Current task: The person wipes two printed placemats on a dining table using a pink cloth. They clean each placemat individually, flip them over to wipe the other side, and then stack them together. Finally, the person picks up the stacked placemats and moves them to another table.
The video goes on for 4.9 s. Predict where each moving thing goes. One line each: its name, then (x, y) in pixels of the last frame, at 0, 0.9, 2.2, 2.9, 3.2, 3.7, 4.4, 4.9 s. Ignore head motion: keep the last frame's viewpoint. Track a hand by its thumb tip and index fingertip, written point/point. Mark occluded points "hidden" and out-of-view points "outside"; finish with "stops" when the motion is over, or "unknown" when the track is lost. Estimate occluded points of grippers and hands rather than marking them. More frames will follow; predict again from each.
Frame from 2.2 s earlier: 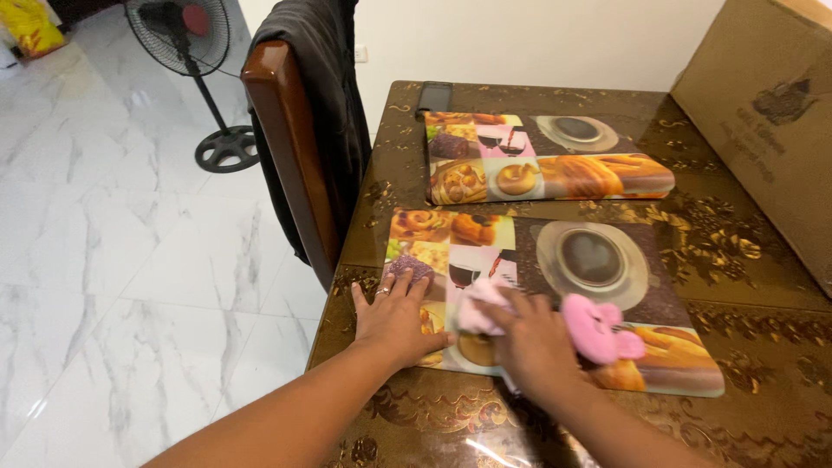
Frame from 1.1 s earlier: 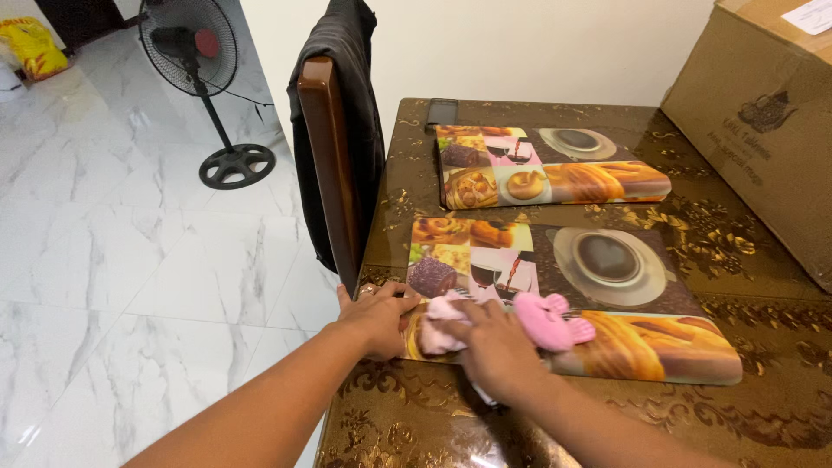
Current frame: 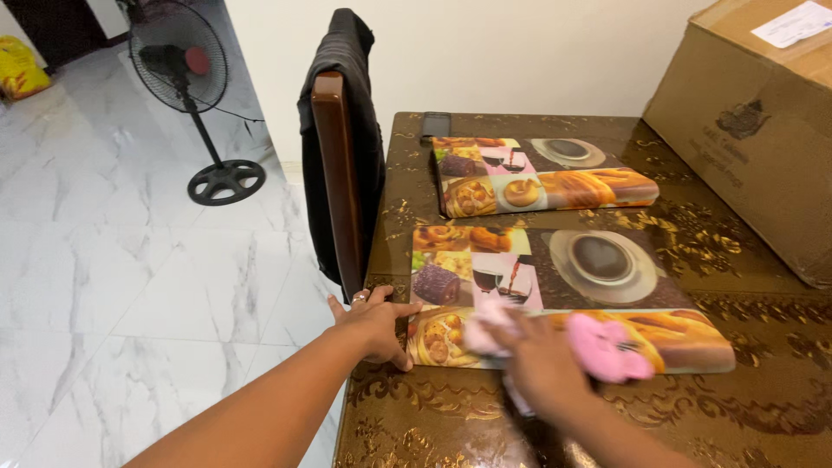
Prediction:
pink cloth with checkered trim: (562, 341) (749, 390) (749, 390) (749, 390) (749, 390) (749, 390) (749, 390) (802, 400)
coffee and pastry print placemat: (556, 294) (549, 298) (547, 181) (534, 167) (542, 184) (541, 245) (546, 318) (552, 333)
left hand: (408, 375)/(418, 307) (421, 330)/(410, 289) (448, 202)/(430, 162) (454, 178)/(432, 157) (449, 196)/(439, 190) (441, 245)/(418, 226) (415, 329)/(387, 295) (424, 342)/(398, 307)
right hand: (516, 367)/(482, 318) (686, 309)/(712, 287) (652, 189)/(662, 177) (617, 165)/(626, 172) (631, 190)/(645, 200) (654, 256)/(653, 267) (724, 338)/(738, 327) outside

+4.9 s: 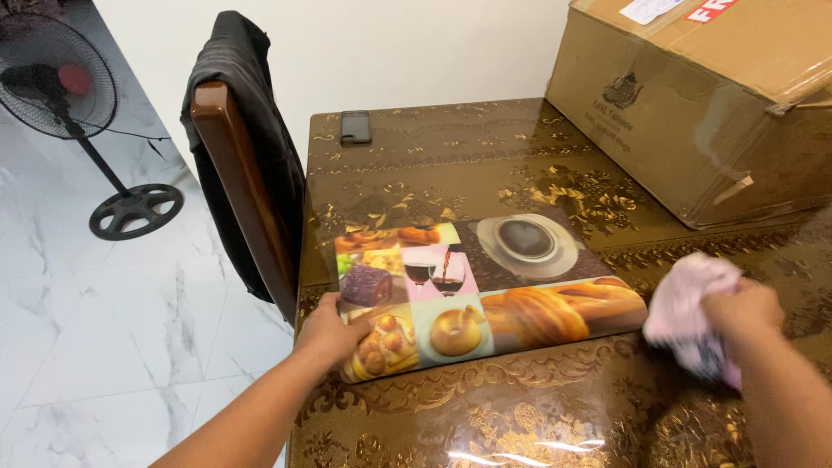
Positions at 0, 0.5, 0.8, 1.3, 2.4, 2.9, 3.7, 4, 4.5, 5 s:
pink cloth with checkered trim: (693, 309) (621, 270) (533, 298) (509, 314) (483, 257) (409, 272) (647, 276) (684, 278) (716, 284) (716, 284)
coffee and pastry print placemat: (481, 292) (527, 312) (523, 297) (523, 297) (523, 297) (523, 297) (523, 297) (534, 304) (527, 304) (505, 326)
left hand: (368, 327)/(338, 300) (410, 358)/(370, 307) (405, 360)/(383, 298) (420, 371)/(402, 322) (418, 375)/(402, 323) (420, 374)/(404, 323) (422, 378)/(402, 324) (421, 381)/(403, 321) (423, 314)/(392, 299) (384, 335)/(359, 305)
right hand: (713, 295)/(722, 293) (655, 239)/(630, 244) (549, 254)/(562, 226) (471, 336)/(473, 295) (465, 270)/(470, 235) (417, 295)/(382, 272) (641, 278)/(632, 245) (653, 302)/(668, 260) (648, 283)/(670, 280) (623, 320)/(650, 322)

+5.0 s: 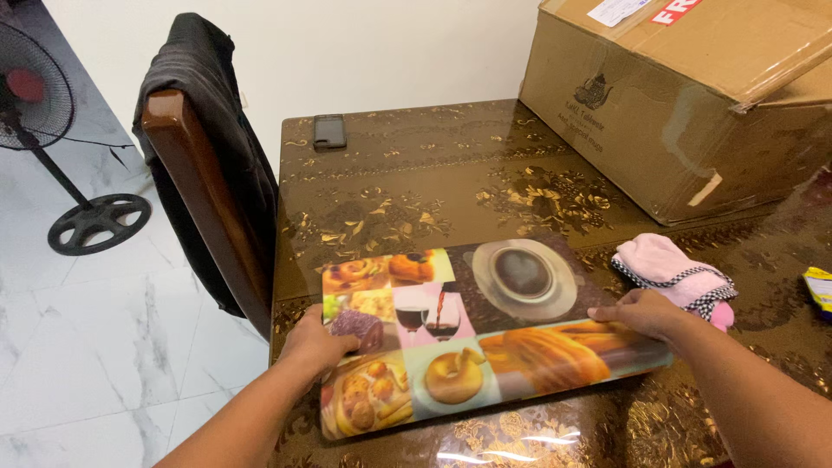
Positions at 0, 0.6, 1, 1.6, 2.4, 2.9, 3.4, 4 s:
coffee and pastry print placemat: (478, 329) (465, 341) (467, 355) (457, 364) (456, 393) (458, 387) (458, 363) (468, 357)
left hand: (356, 344)/(331, 315) (332, 328)/(303, 290) (328, 336)/(315, 291) (314, 357)/(298, 305) (309, 402)/(283, 342) (313, 380)/(294, 323) (337, 298)/(333, 247) (377, 267)/(382, 224)
right hand: (591, 317)/(617, 317) (589, 337)/(613, 350) (597, 362)/(621, 346) (596, 366)/(611, 340) (604, 392)/(621, 355) (607, 400)/(627, 366) (599, 432)/(649, 416) outside

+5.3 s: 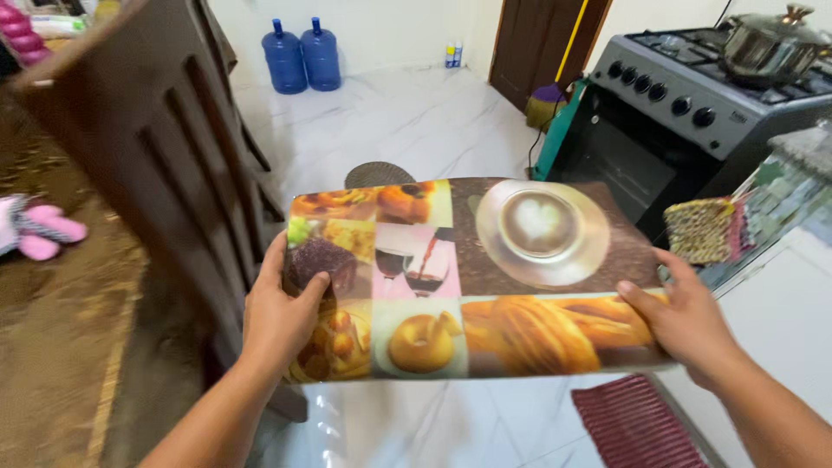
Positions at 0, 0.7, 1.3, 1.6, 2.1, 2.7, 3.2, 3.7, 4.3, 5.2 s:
coffee and pastry print placemat: (468, 279) (515, 94) (499, 54) (492, 29) outside outside outside outside outside outside
left hand: (324, 275)/(282, 230) (426, 101)/(394, 77) (423, 61)/(391, 40) (422, 39)/(388, 20) (376, 8)/outside outside outside outside outside (191, 1)/(172, 2)
right hand: (616, 282)/(650, 243) (597, 94)/(605, 79) (567, 54)/(569, 45) (552, 29)/(555, 20) outside outside outside outside outside outside

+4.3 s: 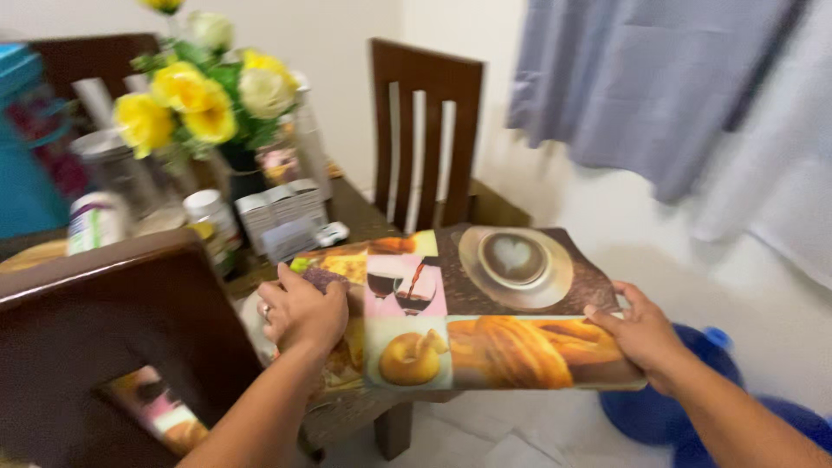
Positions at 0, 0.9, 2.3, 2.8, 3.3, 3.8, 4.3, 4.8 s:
coffee and pastry print placemat: (455, 309) (337, 302) (266, 320) (270, 320) (273, 316) (257, 326) (271, 317) (298, 330)
left hand: (339, 287)/(280, 270) (357, 302)/(308, 296) (271, 316)/(217, 327) (275, 316)/(227, 319) (316, 291)/(230, 316) (315, 292)/(226, 322) (316, 284)/(252, 295) (381, 321)/(330, 319)
right hand: (586, 309)/(610, 284) (425, 257)/(437, 235) (357, 281)/(359, 265) (341, 269)/(356, 273) (343, 276)/(355, 277) (342, 273)/(340, 258) (356, 273)/(347, 233) (399, 312)/(375, 286)

